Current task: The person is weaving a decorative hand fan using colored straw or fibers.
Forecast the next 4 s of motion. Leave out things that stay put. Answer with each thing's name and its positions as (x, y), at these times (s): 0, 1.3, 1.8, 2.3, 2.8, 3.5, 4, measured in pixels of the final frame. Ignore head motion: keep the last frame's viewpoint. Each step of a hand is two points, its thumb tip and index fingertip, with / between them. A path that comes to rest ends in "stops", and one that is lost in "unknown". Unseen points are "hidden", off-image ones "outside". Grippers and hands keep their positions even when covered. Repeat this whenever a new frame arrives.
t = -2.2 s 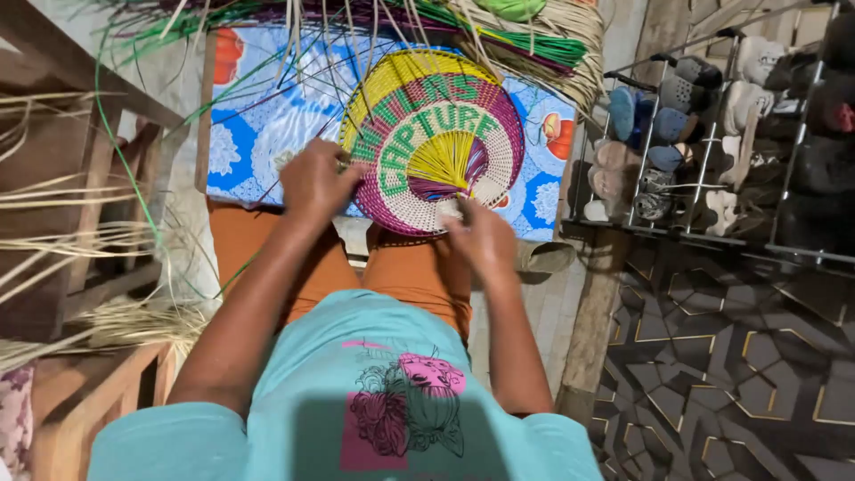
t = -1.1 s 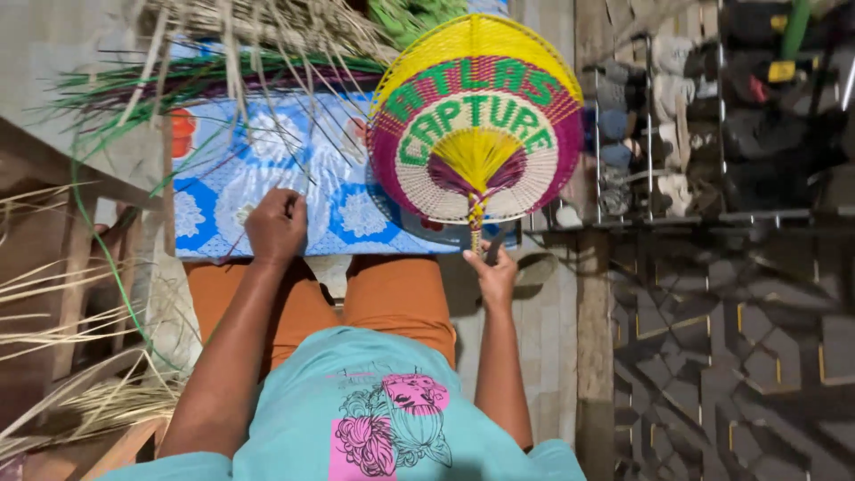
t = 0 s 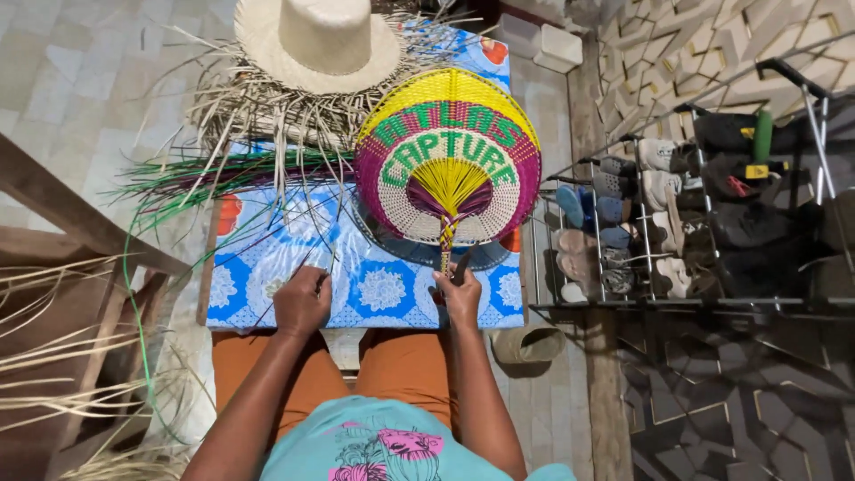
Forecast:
curved dark knife: (461, 269) (419, 331) (413, 300) (407, 271) (401, 244) (402, 243) (408, 242)
left hand: (329, 279)/(326, 277) (347, 281)/(341, 282) (371, 369)/(383, 377) (404, 325)/(397, 337) (431, 302)/(425, 288) (463, 307)/(454, 290) (466, 302)/(458, 294)
right hand: (430, 272)/(445, 266) (405, 340)/(407, 342) (462, 340)/(463, 337) (442, 319)/(440, 297) (379, 252)/(389, 268) (382, 247)/(392, 265) (386, 244)/(394, 262)

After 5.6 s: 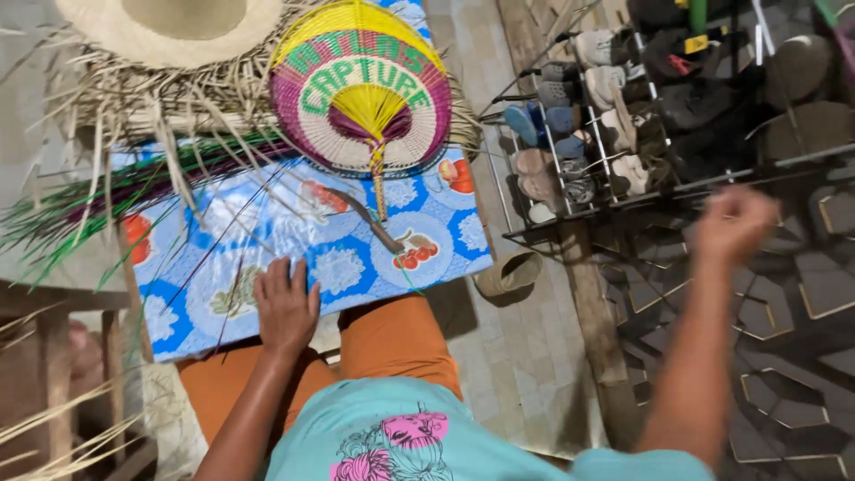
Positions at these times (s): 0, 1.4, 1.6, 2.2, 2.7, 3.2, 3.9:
yellow and purple woven fan with green lettering: (361, 88) (361, 88) (361, 88) (361, 88) (351, 95) (357, 81) (398, 51)
green, purple and cream woven fan: hidden hidden outside (239, 221) (188, 241) (163, 264) (233, 273)
left hand: (316, 282)/(301, 260) (310, 285)/(297, 265) (310, 283)/(297, 267) (203, 311)/(198, 293) (170, 332)/(166, 321) (160, 354)/(153, 344) (343, 362)/(351, 349)

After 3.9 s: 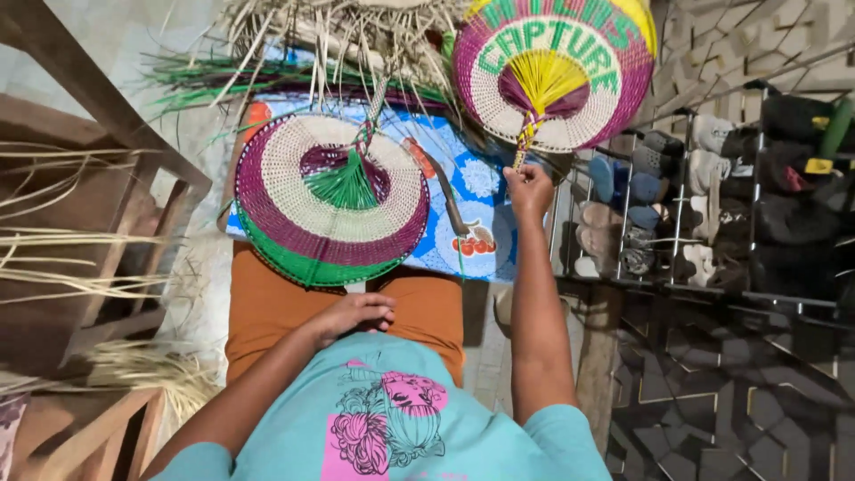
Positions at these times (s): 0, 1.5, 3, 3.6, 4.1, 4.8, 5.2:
yellow and purple woven fan with green lettering: (552, 64) (617, 89) (550, 71) (521, 79) (523, 78) (521, 81) (588, 92)
left hand: (388, 310)/(396, 304) (370, 288)/(383, 285) (370, 284)/(382, 282) (368, 283)/(381, 281) (364, 286)/(376, 284) (362, 282)/(376, 281) (368, 279)/(380, 278)
right hand: (505, 172)/(516, 172) (537, 148)/(551, 150) (501, 162)/(504, 162) (539, 116)/(572, 98) (518, 88)/(518, 101) (476, 167)/(481, 174) (466, 170)/(489, 168)

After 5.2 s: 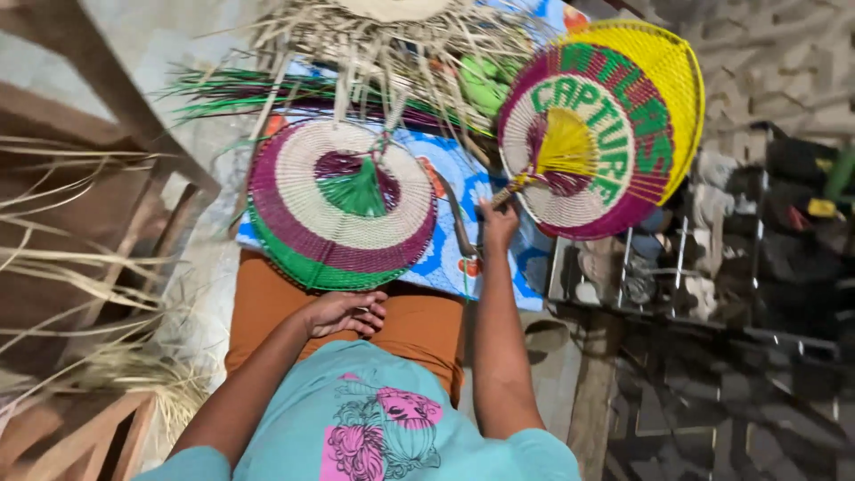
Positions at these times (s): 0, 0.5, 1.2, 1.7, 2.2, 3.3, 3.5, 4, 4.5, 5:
yellow and purple woven fan with green lettering: (598, 130) (556, 115) (543, 119) (533, 117) (526, 115) (553, 127) (552, 123) (559, 120) (550, 124) (548, 133)
right hand: (476, 196)/(498, 195) (480, 196)/(492, 189) (484, 198)/(495, 192) (483, 199)/(493, 194) (481, 199)/(492, 193) (492, 197)/(497, 195) (492, 197)/(497, 194) (496, 197)/(501, 195) (499, 192)/(508, 189) (472, 214)/(476, 213)

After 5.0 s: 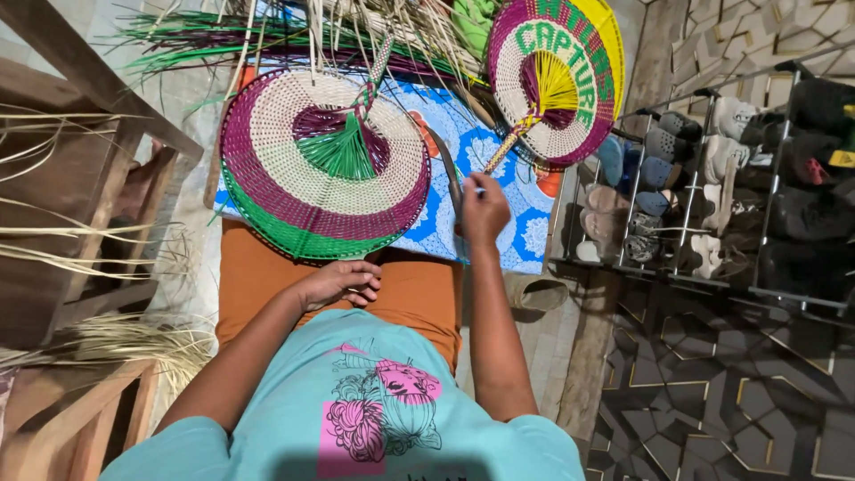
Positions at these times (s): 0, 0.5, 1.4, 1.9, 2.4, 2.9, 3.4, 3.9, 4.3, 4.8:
green, purple and cream woven fan: (326, 163) (326, 163) (326, 163) (326, 163) (326, 163) (326, 163) (326, 163) (345, 168) (362, 174) (359, 175)
long green fiber strand: hidden hidden hidden hidden (468, 212) (419, 271) (401, 235) (439, 204) (444, 210) (398, 258)
left hand: (371, 275)/(380, 269) (368, 288)/(377, 282) (371, 292)/(381, 287) (373, 298)/(382, 293) (396, 263)/(401, 225) (391, 271)/(394, 282) (228, 191)/(228, 199) (258, 214)/(263, 220) (333, 228)/(332, 229) (385, 252)/(382, 254)
right hand: (467, 176)/(471, 175) (453, 172)/(465, 171) (444, 190)/(458, 183) (438, 204)/(448, 202) (470, 217)/(468, 223) (429, 272)/(424, 277) (418, 238)/(412, 245) (446, 211)/(441, 216) (450, 213)/(446, 214) (405, 253)/(404, 260)

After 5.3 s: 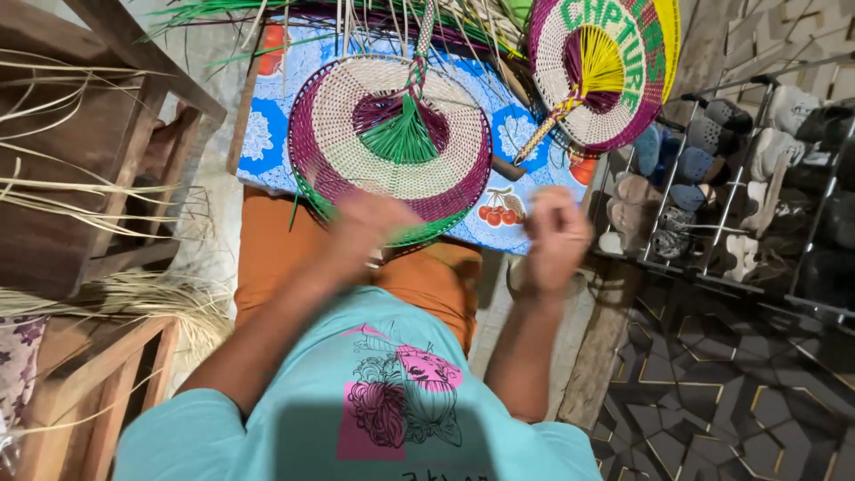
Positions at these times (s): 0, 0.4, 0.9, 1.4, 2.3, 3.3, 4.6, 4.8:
long green fiber strand: (433, 231) (443, 223) (426, 211) (425, 204) (421, 195) (453, 216) (420, 195) (411, 176)
left hand: (412, 217)/(409, 226) (441, 231)/(446, 218) (345, 134)/(344, 144) (324, 125)/(322, 136) (281, 113)/(282, 119) (257, 118)/(256, 128) (178, 89)/(169, 104) (148, 31)/(103, 9)
right hand: (535, 199)/(529, 217) (444, 241)/(443, 244) (533, 297)/(535, 299) (587, 292)/(585, 296) (618, 305)/(619, 315) (692, 314)/(681, 309) (662, 290)/(659, 291) (627, 252)/(632, 246)

